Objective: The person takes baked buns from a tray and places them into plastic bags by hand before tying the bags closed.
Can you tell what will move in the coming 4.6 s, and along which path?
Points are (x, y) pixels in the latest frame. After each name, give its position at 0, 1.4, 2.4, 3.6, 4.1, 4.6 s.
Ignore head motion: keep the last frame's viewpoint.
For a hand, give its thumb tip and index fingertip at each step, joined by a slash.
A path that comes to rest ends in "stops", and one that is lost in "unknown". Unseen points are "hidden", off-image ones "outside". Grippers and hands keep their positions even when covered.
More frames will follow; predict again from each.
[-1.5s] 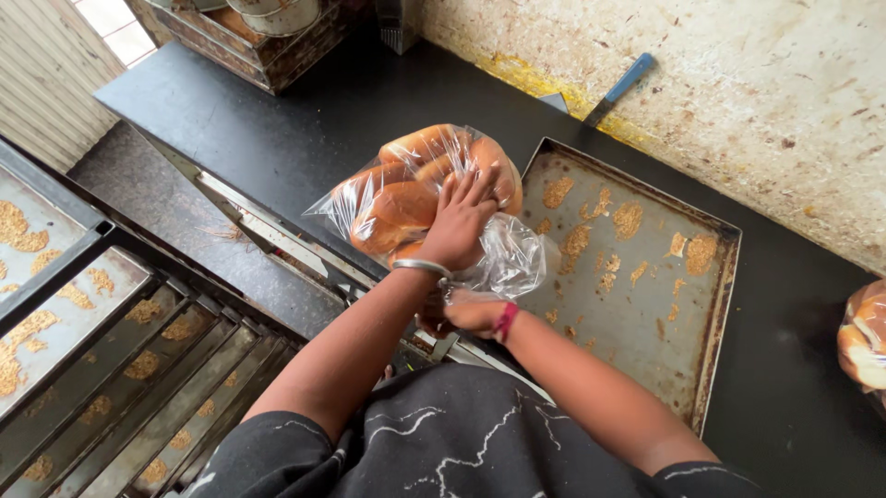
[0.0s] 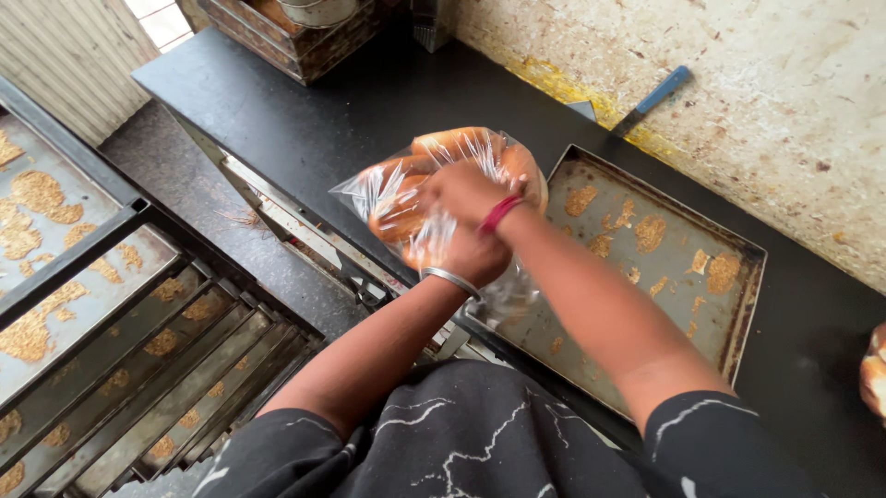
left hand: (518, 230)/(522, 200) (514, 228)/(507, 200) (509, 223)/(516, 205) (499, 226)/(500, 205) (497, 227)/(500, 204) (492, 224)/(496, 201)
right hand: (439, 195)/(433, 198) (522, 219)/(526, 213) (498, 262)/(503, 223) (506, 242)/(514, 221) (505, 238)/(513, 222) (504, 233)/(512, 218)

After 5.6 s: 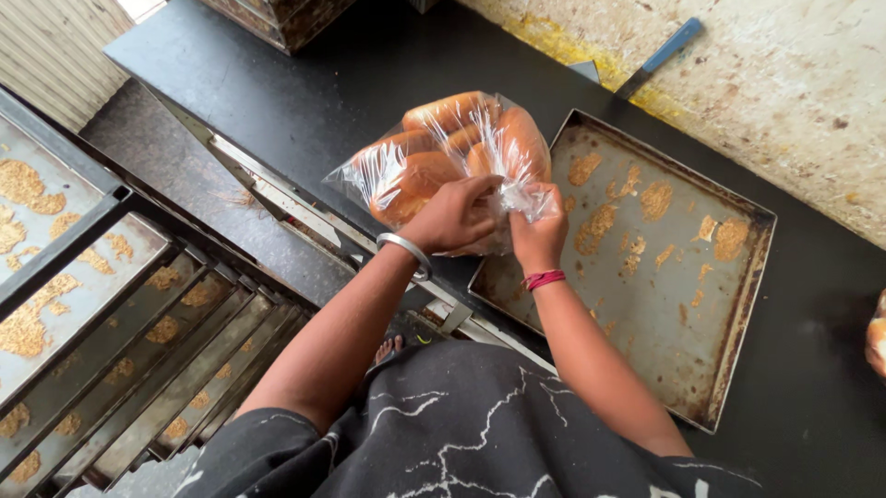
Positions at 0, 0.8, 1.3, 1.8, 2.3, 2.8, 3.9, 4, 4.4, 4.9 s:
clear plastic bag of buns: (446, 166) (452, 165) (449, 165) (448, 161) (455, 164) (453, 162) (446, 162) (443, 162) (439, 170) (468, 185)
left hand: (488, 218)/(499, 184) (505, 198)/(507, 185) (506, 224)/(506, 202) (508, 232)/(515, 208) (493, 212)/(494, 203) (489, 204)/(492, 192) (518, 207)/(515, 196) (514, 219)/(510, 219) (504, 262)/(506, 256) (474, 268)/(474, 260)
right hand: (514, 207)/(527, 194) (528, 224)/(526, 173) (521, 223)/(530, 178) (522, 227)/(523, 174) (521, 217)/(529, 181) (486, 221)/(503, 181) (483, 184)/(507, 147) (480, 194)/(489, 178) (477, 190)/(480, 188) (542, 171)/(545, 175)

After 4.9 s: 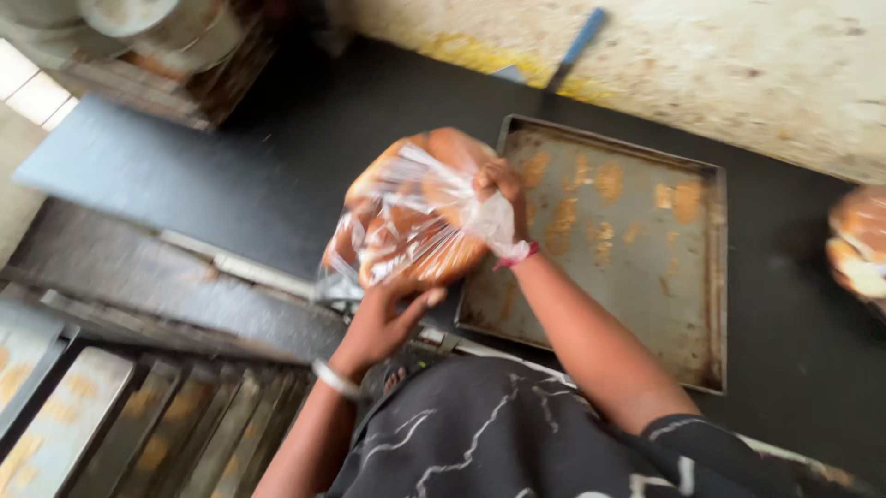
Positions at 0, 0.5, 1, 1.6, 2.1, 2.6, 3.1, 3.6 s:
clear plastic bag of buns: (413, 210) (618, 253) outside outside outside outside hidden hidden
square metal baking tray with crumb marks: (598, 249) (598, 249) (598, 249) (598, 249) (635, 260) (585, 300) (430, 388) outside
left hand: (434, 292)/(434, 283) (481, 312)/(494, 297) (589, 340)/(588, 347) (574, 329)/(574, 334) (469, 333)/(463, 307) (455, 386)/(446, 374) outside/(341, 480) outside
right hand: (475, 181)/(480, 185) (837, 290)/(805, 289) outside outside (674, 300)/(714, 271) (660, 343)/(711, 329) (569, 388)/(568, 377) (443, 474)/(422, 460)

